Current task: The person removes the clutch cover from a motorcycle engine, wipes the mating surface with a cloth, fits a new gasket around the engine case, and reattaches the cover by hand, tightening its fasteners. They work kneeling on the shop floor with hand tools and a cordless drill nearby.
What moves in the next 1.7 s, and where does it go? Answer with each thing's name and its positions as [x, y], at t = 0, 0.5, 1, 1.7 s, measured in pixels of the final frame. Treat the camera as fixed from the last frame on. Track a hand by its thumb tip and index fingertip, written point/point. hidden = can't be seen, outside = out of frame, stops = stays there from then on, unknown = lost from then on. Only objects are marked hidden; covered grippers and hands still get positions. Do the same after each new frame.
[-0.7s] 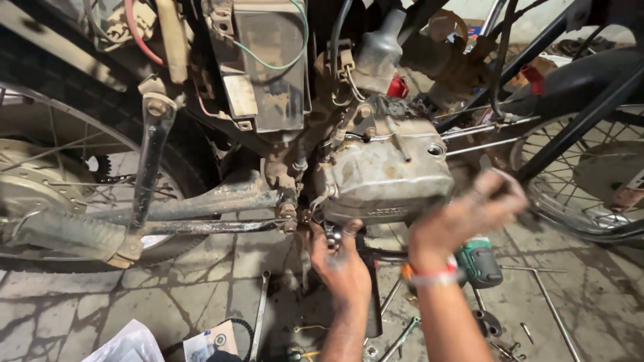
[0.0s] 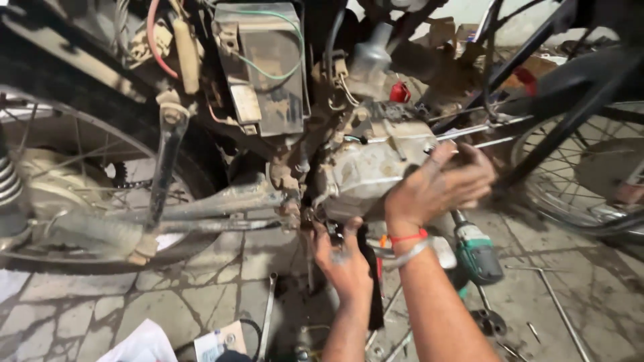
dark cloth rag: [231, 357] [231, 357] outside [335, 314]
left hand: [356, 216]/[326, 210] [302, 265]/[287, 264] outside [316, 359]/outside
right hand: [452, 142]/[472, 150] [475, 324]/[479, 323] outside [367, 322]/[362, 321]

